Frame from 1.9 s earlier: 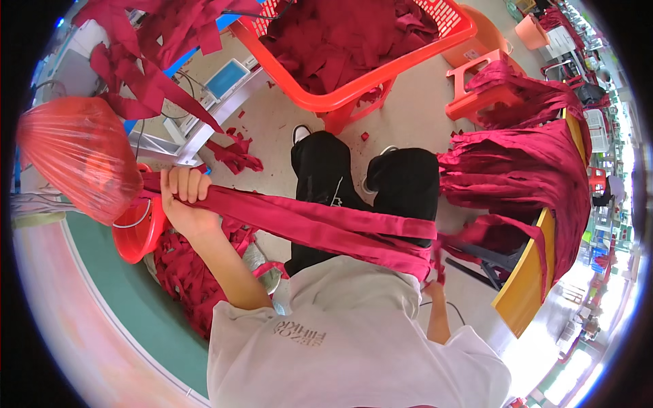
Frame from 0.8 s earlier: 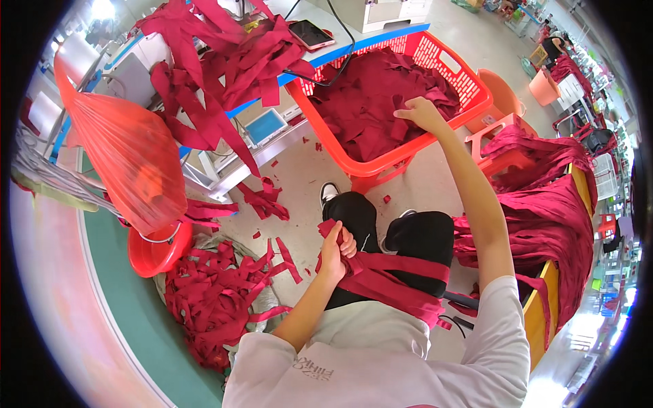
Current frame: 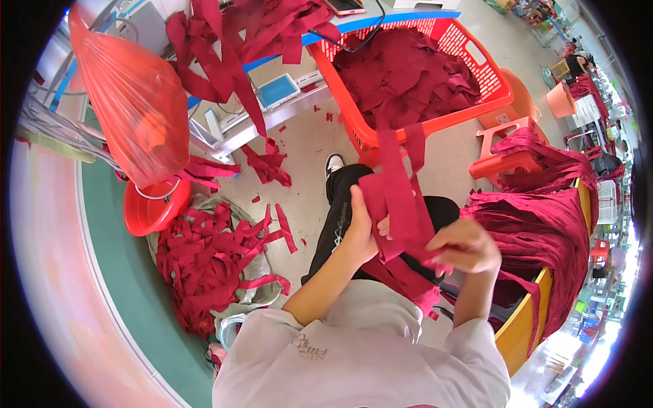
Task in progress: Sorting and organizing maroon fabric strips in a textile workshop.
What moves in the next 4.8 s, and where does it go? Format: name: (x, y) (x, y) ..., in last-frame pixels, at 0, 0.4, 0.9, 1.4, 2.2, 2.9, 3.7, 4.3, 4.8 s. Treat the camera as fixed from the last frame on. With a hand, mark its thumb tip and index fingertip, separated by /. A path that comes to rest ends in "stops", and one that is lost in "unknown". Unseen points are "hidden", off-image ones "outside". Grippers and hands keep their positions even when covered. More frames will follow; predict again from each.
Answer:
bundle of maroon fabric strips: (393, 267) (398, 254) (381, 250) (389, 259) (380, 258) (386, 264) (391, 261) (385, 256) (387, 254)
maroon fabric strip: (398, 189) (373, 209) (336, 205) (367, 217) (371, 234) (378, 218) (375, 214) hidden hidden
left hand: (357, 185)/(402, 198) (361, 166)/(363, 184) (303, 161)/(312, 176) (377, 200)/(378, 208) (345, 188)/(354, 200) (382, 243)/(402, 203) (387, 208)/(404, 223) (326, 183)/(326, 203) (332, 187)/(338, 202)
right hand: (437, 254)/(430, 253) (456, 282)/(453, 279) (456, 299)/(456, 297) (389, 237)/(405, 248) (440, 278)/(450, 286) (397, 227)/(394, 223) (380, 243)/(382, 243) (429, 207)/(427, 197) (450, 105)/(452, 101)

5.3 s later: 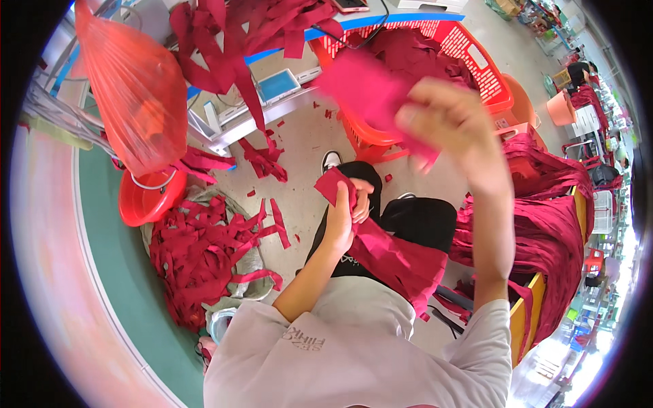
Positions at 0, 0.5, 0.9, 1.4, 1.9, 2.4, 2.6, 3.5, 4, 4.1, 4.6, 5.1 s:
bundle of maroon fabric strips: (388, 255) (385, 265) (381, 260) (350, 246) (368, 258) (383, 259) (382, 256) (386, 265) (377, 267) (376, 268) (372, 253) (369, 259)
maroon fabric strip: (372, 94) (406, 196) (421, 218) (441, 267) hidden hidden hidden hidden hidden hidden hidden hidden
maroon fabric strip: hidden hidden hidden hidden hidden (453, 93) (451, 87) (390, 220) (402, 223) (401, 221) (439, 233) (408, 258)
left hand: (342, 180)/(369, 192) (346, 193)/(369, 199) (326, 176)/(338, 207) (246, 173)/(252, 192) (299, 182)/(303, 202) (334, 191)/(337, 208) (333, 190)/(335, 207) (341, 208)/(369, 194) (354, 213)/(361, 217) (354, 205)/(360, 211) (294, 182)/(299, 205) (287, 186)/(291, 206)
right hand: (404, 113)/(403, 123) (376, 223)/(375, 229) (394, 247)/(397, 237) (422, 290)/(424, 293) (441, 251)/(442, 249) (449, 90)/(451, 85) (449, 83)/(448, 80) (409, 216)/(399, 207) (373, 258)/(375, 246) (373, 250)/(380, 243) (432, 240)/(437, 238) (432, 280)/(437, 278)

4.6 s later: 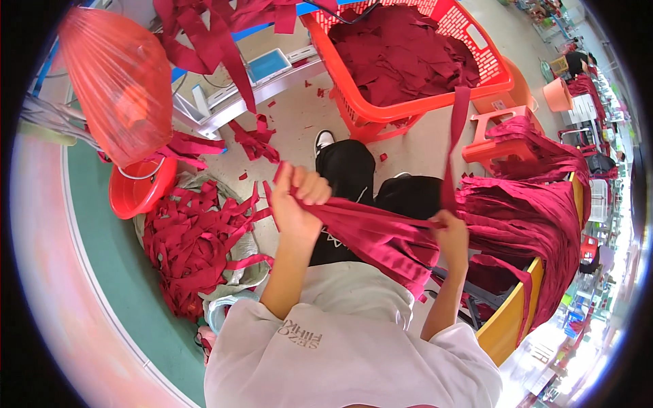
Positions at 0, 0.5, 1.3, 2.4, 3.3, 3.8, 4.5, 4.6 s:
bundle of maroon fabric strips: (372, 237) (368, 242) (382, 243) (401, 261) (383, 262) (374, 259) (347, 237) (345, 237)
maroon fabric strip: (441, 216) (406, 240) hidden hidden hidden hidden hidden hidden
maroon fabric strip: hidden hidden (473, 68) (478, 144) (383, 200) (375, 209) (478, 235) (479, 242)
left hand: (288, 163)/(294, 188) (280, 167)/(285, 188) (325, 179)/(329, 194) (371, 246)/(395, 247) (331, 192)/(366, 208) (371, 216)/(383, 208) (233, 178)/(238, 197) (227, 180)/(233, 198)
right hand: (431, 223)/(436, 220) (429, 262)/(433, 260) (484, 74)/(484, 56) (524, 180)/(537, 153) (375, 226)/(375, 238) (383, 233)/(377, 244) (512, 226)/(513, 222) (523, 235)/(523, 230)

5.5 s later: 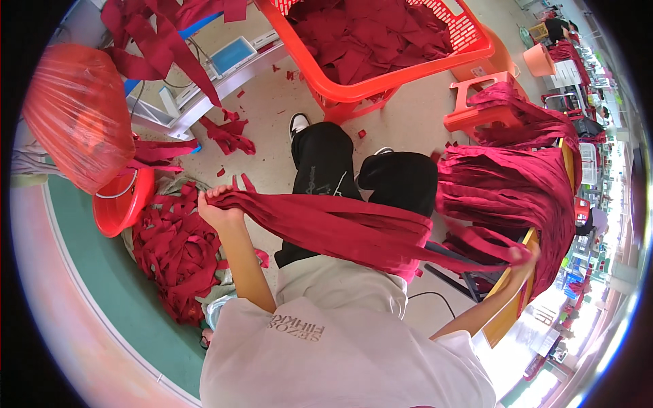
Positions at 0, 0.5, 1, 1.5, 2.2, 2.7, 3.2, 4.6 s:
bundle of maroon fabric strips: (332, 227) (366, 228) (364, 224) (378, 238) (364, 233) (354, 233) (352, 246) (352, 223)
maroon fabric strip: hidden hidden (393, 40) (414, 139) (328, 187) (313, 204) (338, 206) (349, 212)
left hand: (201, 191)/(208, 196) (317, 160)/(321, 180) (312, 158)/(319, 178) (335, 156)/(380, 172) (275, 149)/(284, 169) (262, 160)/(275, 173) (313, 168)/(319, 173) (306, 154)/(319, 164)
right hand: (517, 251)/(529, 247) (402, 41)/(405, 23) (387, 34)/(395, 41) (483, 180)/(471, 156) (432, 254)/(429, 254) (438, 236)/(439, 233) (365, 218)/(369, 223) (426, 213)/(422, 215)

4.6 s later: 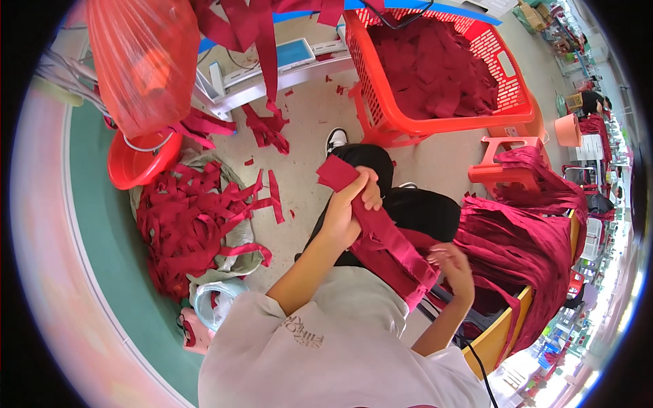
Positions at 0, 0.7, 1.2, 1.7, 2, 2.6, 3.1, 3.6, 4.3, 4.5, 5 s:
bundle of maroon fabric strips: (386, 243) (393, 246) (397, 241) (399, 243) (396, 242) (394, 243) (387, 237) (390, 244) (399, 267) (392, 261) (396, 260)
maroon fabric strip: hidden hidden hidden hidden hidden hidden hidden (427, 79) (430, 179) (417, 183) (439, 185)
left hand: (362, 170)/(371, 182) (374, 182)/(378, 194) (377, 183)/(378, 193) (374, 182)/(375, 193) (372, 182)/(373, 192) (369, 182)/(371, 193) (360, 179)/(362, 189) (365, 180)/(368, 190) (401, 199)/(405, 211) (406, 218)/(399, 222) (389, 210)/(390, 225)
right hand: (443, 251)/(439, 252) outside outside outside outside outside outside (428, 78)/(430, 75) (414, 267)/(412, 264) (406, 265)/(407, 259) (435, 228)/(440, 229)

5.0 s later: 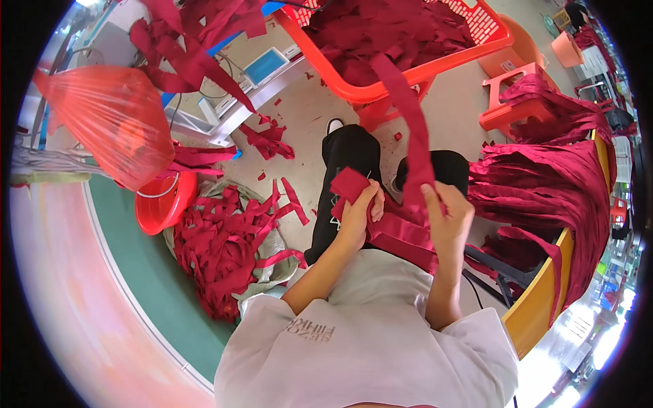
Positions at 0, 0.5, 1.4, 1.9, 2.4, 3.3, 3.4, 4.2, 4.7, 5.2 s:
bundle of maroon fabric strips: (396, 233) (389, 245) (386, 237) (376, 226) (360, 219) (393, 227) (389, 227) (382, 232) (379, 224) (376, 230)
maroon fabric strip: (416, 143) (375, 165) (380, 160) (436, 182) (460, 241) hidden hidden hidden hidden hidden
maroon fabric strip: hidden hidden hidden hidden hidden (411, 50) (388, 37) (365, 180) (397, 221) (386, 211)
left hand: (376, 184)/(381, 198) (357, 192)/(387, 199) (387, 200)/(395, 190) (302, 168)/(316, 195) (262, 161)/(271, 184) (328, 164)/(333, 181) (327, 165)/(332, 182) (339, 170)/(356, 178) (311, 146)/(338, 168) (348, 171)/(379, 181)
right hand: (426, 189)/(433, 189) (397, 226)/(393, 220) (404, 211)/(405, 220) (434, 215)/(443, 219) (462, 260)/(463, 261) (407, 47)/(406, 43) (393, 25)/(384, 22) (440, 246)/(434, 244) (472, 241)/(472, 239) (383, 210)/(387, 206)

